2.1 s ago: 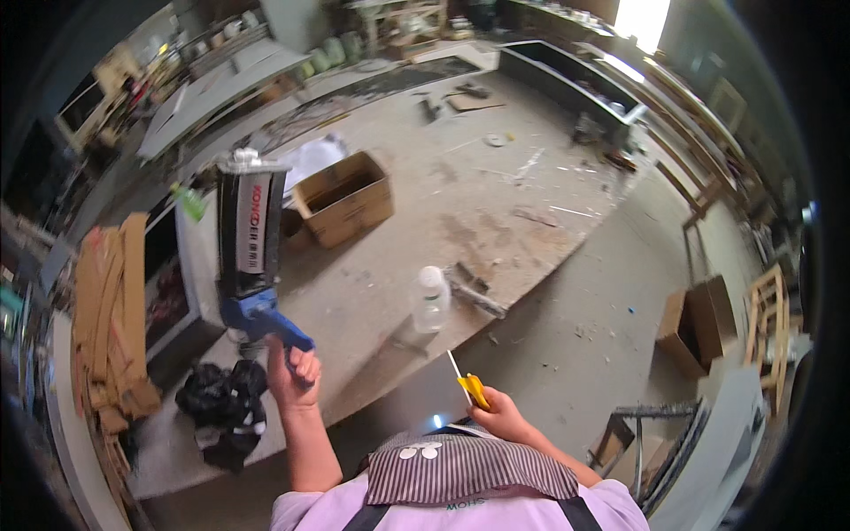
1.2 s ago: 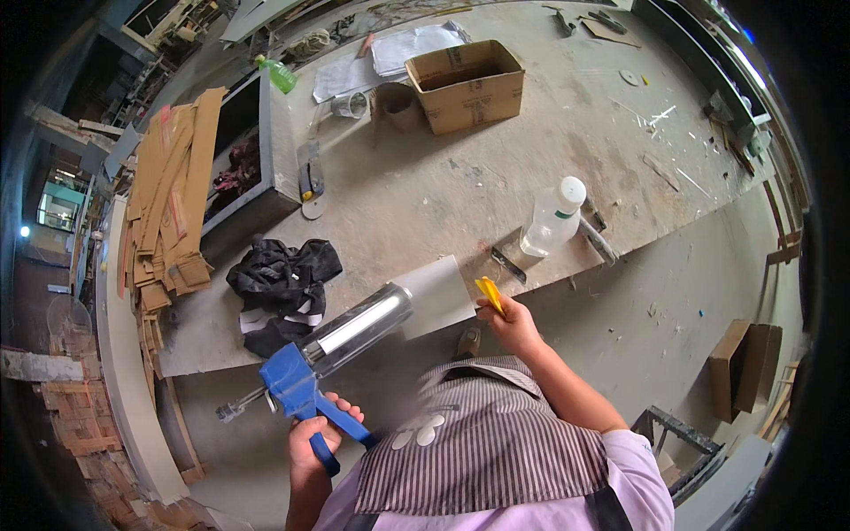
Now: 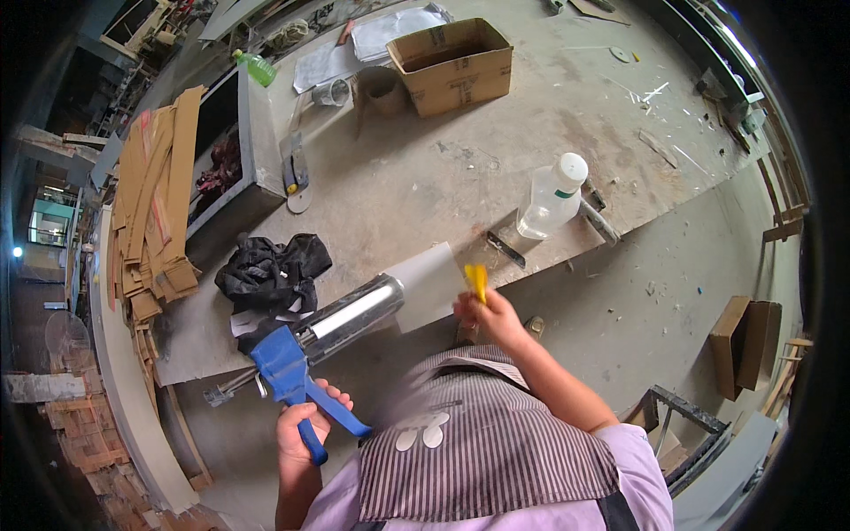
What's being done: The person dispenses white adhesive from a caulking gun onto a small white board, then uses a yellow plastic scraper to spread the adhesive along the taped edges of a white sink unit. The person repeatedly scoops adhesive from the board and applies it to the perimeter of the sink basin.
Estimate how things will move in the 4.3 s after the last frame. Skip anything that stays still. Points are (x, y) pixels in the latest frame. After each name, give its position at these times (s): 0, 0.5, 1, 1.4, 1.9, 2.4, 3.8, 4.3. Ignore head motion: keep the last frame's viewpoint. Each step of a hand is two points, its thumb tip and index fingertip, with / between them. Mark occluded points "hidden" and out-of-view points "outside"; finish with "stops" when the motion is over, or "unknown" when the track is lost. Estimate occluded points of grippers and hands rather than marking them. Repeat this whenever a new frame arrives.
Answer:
blue and silver caulking gun: (308, 344) (306, 351) (326, 328) (329, 323) (327, 321) (323, 325) (453, 100) (453, 100)
wide yellow plastic scraper: (477, 281) (451, 309) (501, 320) (479, 321) (440, 302) (458, 301) (538, 313) (513, 301)
narrow yellow spatula: hidden hidden hidden (502, 319) (455, 296) hidden (557, 315) (531, 303)
left hand: (309, 408)/(322, 382) (307, 413)/(320, 389) (310, 377)/(324, 370) (300, 372)/(314, 371) (304, 375)/(324, 364) (297, 378)/(314, 376) (419, 305)/(420, 324) (419, 306)/(428, 305)
right hand: (468, 300)/(458, 297) (449, 328)/(443, 327) (498, 340)/(505, 336) (489, 334)/(499, 334) (456, 314)/(462, 312) (466, 316)/(475, 315) (546, 330)/(545, 330) (524, 321)/(524, 316)

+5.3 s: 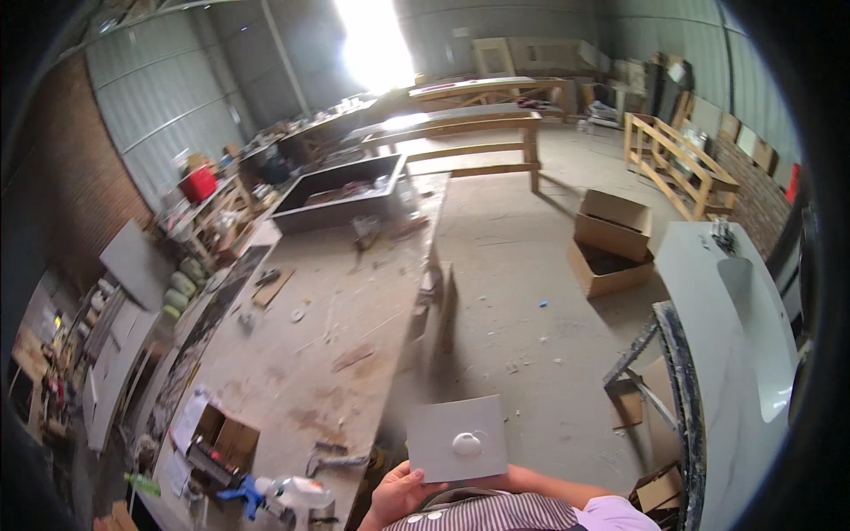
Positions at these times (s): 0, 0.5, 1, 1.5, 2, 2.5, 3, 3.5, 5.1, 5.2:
small white square board: (457, 439) (488, 327) (497, 222) (512, 177) (519, 158) (533, 122) (562, 112) (577, 108) (568, 88) (566, 87)
wide yellow plastic scraper: (507, 427) (566, 356) (526, 258) (529, 195) (523, 158) (541, 122) (568, 112) (583, 107) (571, 90) (570, 89)
narrow yellow spatula: (421, 413) (447, 336) (471, 236) (491, 185) (506, 162) (521, 127) (551, 115) (567, 112) (562, 91) (561, 91)
left hand: (414, 471)/(431, 458) (457, 349)/(467, 347) (482, 241)/(489, 239) (498, 189)/(502, 189) (512, 164)/(516, 168) (523, 128)/(528, 131) (553, 116)/(558, 119) (570, 112)/(573, 115) (566, 92)/(567, 93) (564, 91)/(566, 93)
right hand: (451, 471)/(445, 465) (568, 375)/(569, 364) (534, 260)/(533, 267) (537, 194)/(536, 199) (532, 155)/(533, 157) (545, 122)/(545, 122) (573, 112)/(571, 111) (586, 107)/(585, 106) (575, 89)/(572, 89) (574, 88)/(571, 88)

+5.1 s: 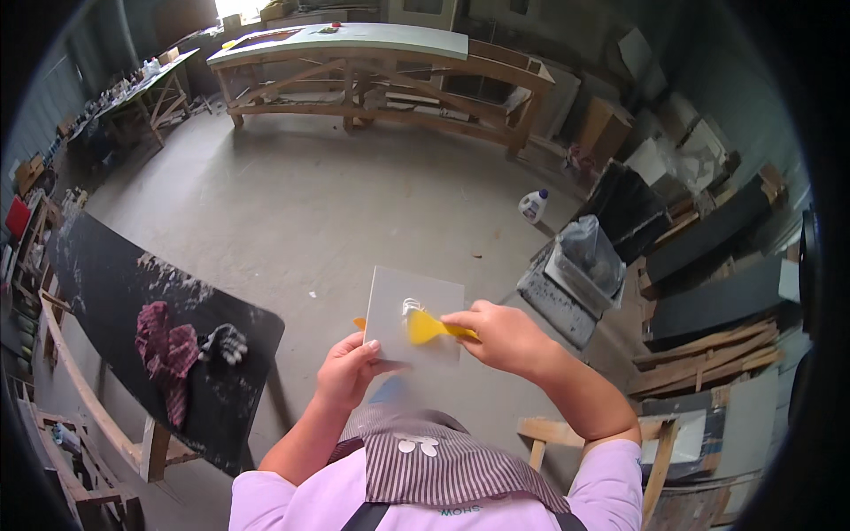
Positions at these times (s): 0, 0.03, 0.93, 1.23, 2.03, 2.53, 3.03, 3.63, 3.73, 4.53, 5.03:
small white square board: (414, 316) (415, 300) (388, 144) (372, 131) (312, 74) (281, 68) (271, 63) (239, 63) (234, 60) (219, 55) (226, 51)
wide yellow plastic scraper: (433, 328) (436, 313) (399, 136) (381, 125) (314, 64) (291, 60) (279, 61) (241, 53) (236, 52) (226, 50) (228, 49)
narrow yellow spatula: (360, 323) (361, 307) (360, 151) (356, 136) (293, 85) (267, 78) (259, 70) (227, 71) (222, 68) (210, 61) (218, 56)
left hand: (373, 345)/(392, 337) (374, 331)/(393, 323) (377, 158)/(380, 157) (370, 139)/(374, 141) (303, 83)/(308, 84) (277, 76)/(279, 76) (270, 67)/(270, 69) (234, 68)/(237, 69) (228, 65)/(231, 65) (216, 58)/(217, 59) (224, 54)/(225, 54)
right hand: (465, 338)/(452, 320) (467, 322)/(453, 305) (409, 126)/(408, 136) (395, 117)/(394, 119) (330, 61)/(322, 61) (299, 55)/(297, 59) (282, 56)/(282, 61) (248, 48)/(245, 50) (243, 47)/(239, 49) (232, 46)/(231, 49) (229, 47)/(227, 51)

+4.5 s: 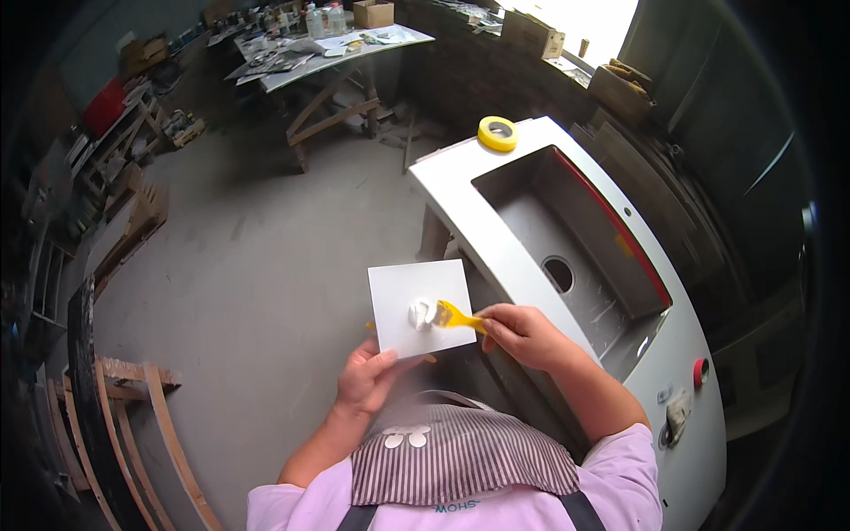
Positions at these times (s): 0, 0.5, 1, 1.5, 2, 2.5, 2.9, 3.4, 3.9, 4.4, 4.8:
small white square board: (421, 308) (468, 220) (500, 198) (497, 184) (492, 159) (493, 155) (492, 153) (486, 149) (488, 133) (475, 146) (475, 149)
wide yellow plastic scraper: (457, 317) (473, 247) (460, 196) (459, 173) (457, 153) (461, 151) (461, 149) (457, 146) (459, 128) (445, 137) (445, 139)
narrow yellow spatula: (371, 327) (429, 235) (460, 203) (488, 174) (512, 148) (505, 149) (502, 146) (531, 143) (542, 164) stops
left hand: (395, 353)/(403, 328) (451, 259)/(456, 243) (460, 189)/(473, 196) (459, 166)/(471, 178) (458, 146)/(471, 159) (463, 142)/(474, 158) (462, 142)/(472, 156) (459, 142)/(468, 149) (460, 121)/(472, 131) (448, 132)/(460, 139) (449, 133)/(459, 141)
right hand: (485, 328)/(474, 323) (482, 250)/(464, 263) (490, 227)/(493, 219) (483, 211)/(485, 208) (526, 161)/(526, 156) (519, 164)/(514, 151) (514, 161)/(510, 150) (542, 153)/(536, 148) (537, 170)/(541, 167) stops

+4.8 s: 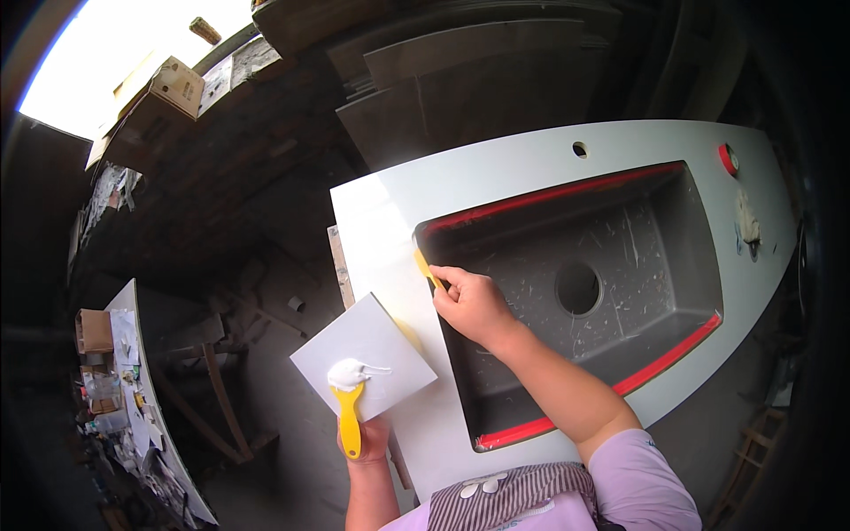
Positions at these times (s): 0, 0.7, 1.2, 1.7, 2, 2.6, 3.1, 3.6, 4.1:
small white square board: (364, 358) (366, 358) (355, 363) (373, 363) (397, 364) (364, 358) (335, 308) (336, 310) (348, 309)
wide yellow plastic scraper: (348, 416) (350, 416) (340, 421) (359, 424) (387, 423) (357, 421) (341, 376) (344, 376) (355, 375)
narrow yellow spatula: (426, 267) (422, 253) (437, 310) (476, 369) (430, 386) (470, 307) (448, 216) stops
left hand: (340, 411)/(345, 378) (340, 410)/(346, 378) (331, 420)/(339, 382) (344, 421)/(355, 385) (378, 421)/(386, 385) (344, 416)/(352, 380) (337, 390)/(337, 340) (338, 390)/(338, 342) (347, 385)/(347, 335)
right hand: (440, 289)/(436, 265) (432, 274)/(428, 247) (449, 336)/(442, 304) (502, 387)/(481, 366) (470, 391)/(450, 381) (504, 308)/(491, 298) (468, 212)/(474, 210) stops

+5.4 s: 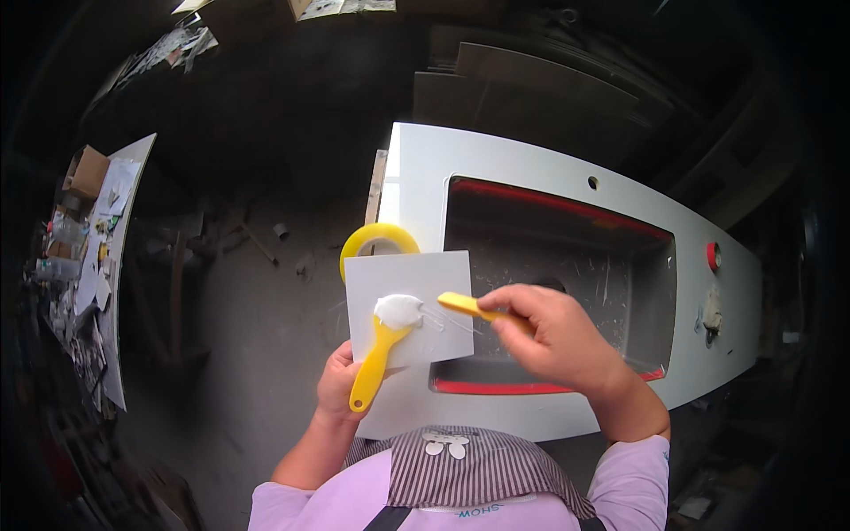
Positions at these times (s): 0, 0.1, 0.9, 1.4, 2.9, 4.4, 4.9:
small white square board: (409, 309) (412, 329) (357, 390) (339, 398) (330, 399) (304, 431) (358, 470)
wide yellow plastic scraper: (376, 361) (379, 379) (330, 434) (312, 445) (307, 448) (312, 488) (376, 520)
narrow yellow spatula: (466, 305) (460, 345) (480, 325) (438, 291) (431, 342) (461, 356) (436, 363)
left hand: (366, 357)/(382, 326) (368, 378)/(385, 347) (323, 436)/(334, 401) (301, 446)/(315, 412) (297, 450)/(310, 417) (305, 501)/(299, 463) (368, 526)/(357, 499)
right hand: (506, 324)/(490, 306) (497, 354)/(479, 337) (492, 344)/(483, 330) (443, 315)/(443, 295) (432, 362)/(434, 337) (478, 341)/(473, 337) (448, 344)/(444, 340)

